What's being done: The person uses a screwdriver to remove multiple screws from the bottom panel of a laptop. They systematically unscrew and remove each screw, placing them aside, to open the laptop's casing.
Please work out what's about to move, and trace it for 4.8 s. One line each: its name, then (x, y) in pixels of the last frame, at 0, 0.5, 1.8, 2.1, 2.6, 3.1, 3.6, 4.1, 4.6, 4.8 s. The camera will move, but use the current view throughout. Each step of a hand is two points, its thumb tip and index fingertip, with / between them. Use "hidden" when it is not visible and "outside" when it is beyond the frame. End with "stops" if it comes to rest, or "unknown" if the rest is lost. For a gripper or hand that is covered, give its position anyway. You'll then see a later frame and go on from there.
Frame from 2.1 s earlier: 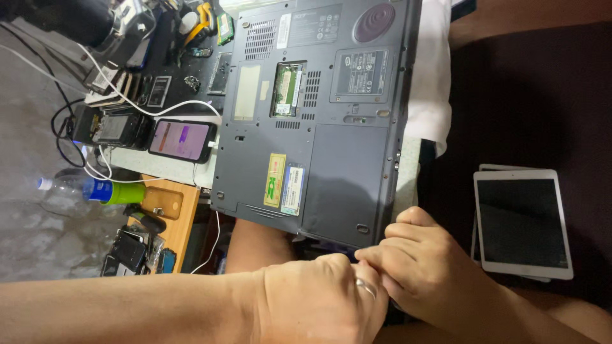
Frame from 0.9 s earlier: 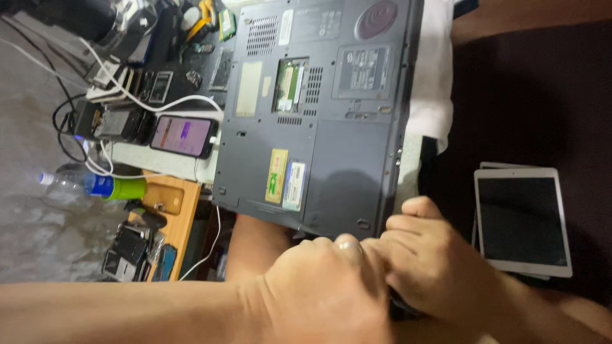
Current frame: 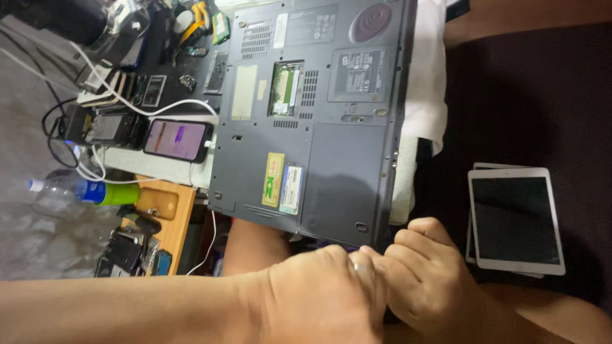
left hand: (352, 318)/(337, 286) (346, 304)/(345, 269) (343, 323)/(347, 268) (352, 300)/(337, 274) (349, 315)/(357, 261) (350, 313)/(357, 272) (345, 298)/(326, 274) (338, 314)/(334, 274) (347, 321)/(356, 263) (351, 321)/(350, 280)
right hand: (362, 261)/(371, 256) (369, 259)/(391, 267) (363, 260)/(366, 255) (365, 252)/(371, 248) (367, 257)/(364, 255) (367, 262)/(364, 256) (360, 247)/(387, 264) (363, 247)/(377, 257) (373, 249)/(387, 255) (372, 251)/(370, 257)

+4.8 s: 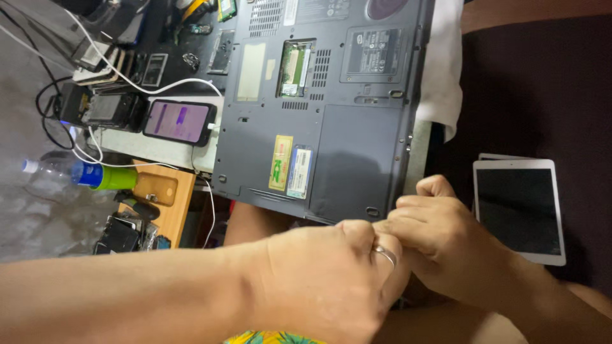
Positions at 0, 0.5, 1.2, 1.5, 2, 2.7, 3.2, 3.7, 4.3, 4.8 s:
small screwdriver with red cap: hidden hidden hidden hidden hidden hidden (378, 232) hidden hidden (393, 240)
left hand: (357, 306)/(357, 265) (350, 294)/(359, 251) (355, 284)/(363, 242) (356, 302)/(369, 255) (369, 297)/(368, 265) (377, 295)/(373, 253) (374, 283)/(364, 256) (359, 268)/(351, 235) (350, 295)/(351, 259) (359, 281)/(396, 236)
right hand: (379, 238)/(377, 244) (379, 226)/(400, 239) (377, 229)/(395, 235) (386, 247)/(370, 205) (379, 234)/(358, 194) (384, 203)/(359, 180) (377, 228)/(380, 219) (375, 225)/(382, 216) (380, 223)/(388, 217) (383, 218)/(404, 217)

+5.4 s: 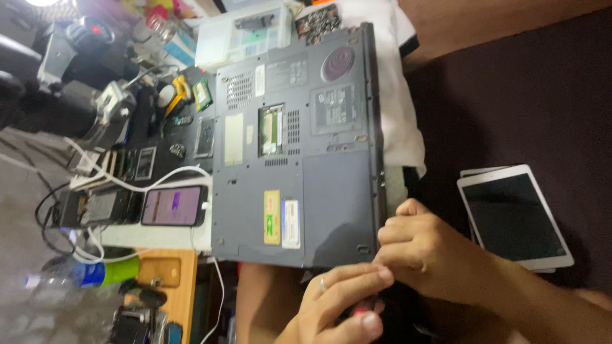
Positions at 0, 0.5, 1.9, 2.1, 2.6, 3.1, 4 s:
small screwdriver with red cap: (363, 306) hidden hidden hidden hidden hidden (371, 287)
left hand: (386, 310)/(384, 289) (385, 312)/(377, 302) (391, 313)/(386, 306) (401, 313)/(381, 302) (399, 310)/(387, 302) (412, 314)/(415, 304) (401, 290)/(394, 277)
right hand: (374, 272)/(386, 276) (367, 304)/(366, 286) (375, 298)/(371, 286) (390, 300)/(403, 301) (377, 295)/(375, 290) (393, 283)/(391, 273) (398, 270)/(396, 267)

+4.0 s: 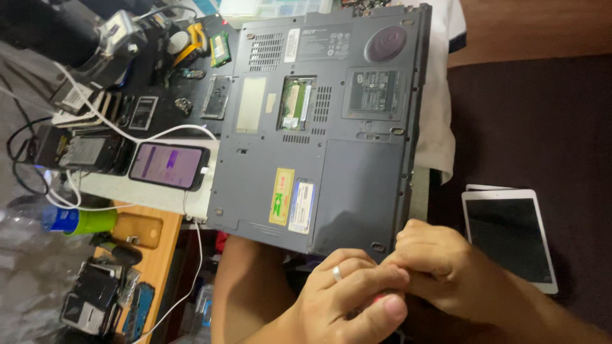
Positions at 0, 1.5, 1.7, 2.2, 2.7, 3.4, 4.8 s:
small screwdriver with red cap: (368, 304) (378, 279) (379, 275) (366, 283) (358, 275) (374, 318) (378, 304)
left hand: (395, 310)/(397, 302) (405, 269)/(376, 261) (376, 282)/(355, 265) (374, 279)/(354, 274) (388, 282)/(367, 274) (396, 315)/(402, 289) (398, 317)/(395, 307)
right hand: (390, 283)/(389, 281) (408, 267)/(390, 243) (404, 276)/(387, 259) (380, 281)/(393, 259) (382, 278)/(377, 237) (383, 277)/(384, 271) (385, 279)/(384, 269)

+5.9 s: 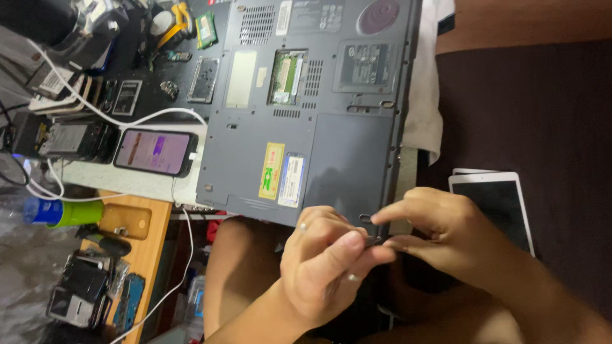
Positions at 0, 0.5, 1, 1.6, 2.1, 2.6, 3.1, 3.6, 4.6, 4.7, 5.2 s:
small screwdriver with red cap: (365, 243) (373, 274) (342, 248) (369, 276) (368, 264) (367, 253) (334, 248) (344, 255) (282, 225) (282, 224) hidden
tiny laptop screw: hidden hidden hidden hidden hidden hidden hidden (379, 237) (329, 67) (341, 17) outside
left hand: (392, 252)/(372, 237) (391, 281)/(383, 275) (380, 261)/(361, 244) (386, 276)/(380, 277) (385, 267)/(373, 265) (391, 249)/(363, 253) (363, 253)/(317, 237) (369, 256)/(329, 249) (297, 235)/(280, 198) (292, 234)/(279, 199) (329, 213)/(342, 209)
right hand: (388, 244)/(381, 220) (384, 249)/(380, 235) (386, 247)/(384, 236) (387, 249)/(385, 236) (389, 244)/(389, 233) (389, 247)/(385, 234) (389, 247)/(383, 235) (383, 248)/(385, 234) (336, 70)/(335, 70) (347, 19)/(348, 20) outside

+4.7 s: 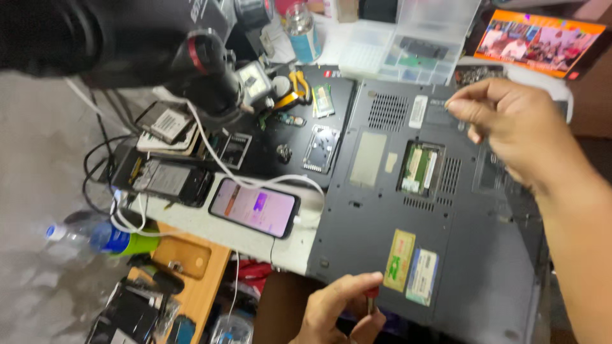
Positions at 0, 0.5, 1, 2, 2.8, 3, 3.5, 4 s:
small screwdriver with red cap: (371, 300) hidden hidden (350, 312) (350, 312) (360, 312) (354, 307) (411, 195)
tiny laptop screw: (447, 104) (456, 78) hidden hidden hidden hidden hidden hidden
small black plastic piece: hidden hidden hidden hidden (499, 182) (475, 193) (489, 191) (578, 175)
left hand: (377, 311)/(374, 275) (393, 280)/(403, 277) (389, 295)/(397, 278) (367, 321)/(351, 287) (363, 320)/(351, 286) (371, 322)/(363, 286) (368, 312)/(353, 279) (420, 205)/(399, 181)
right hand: (455, 108)/(452, 107) (461, 78)/(458, 81) (479, 63)/(458, 85) (489, 229)/(481, 215) (505, 189)/(517, 170) (481, 201)/(486, 177) (489, 192)/(499, 188) (593, 176)/(595, 180)

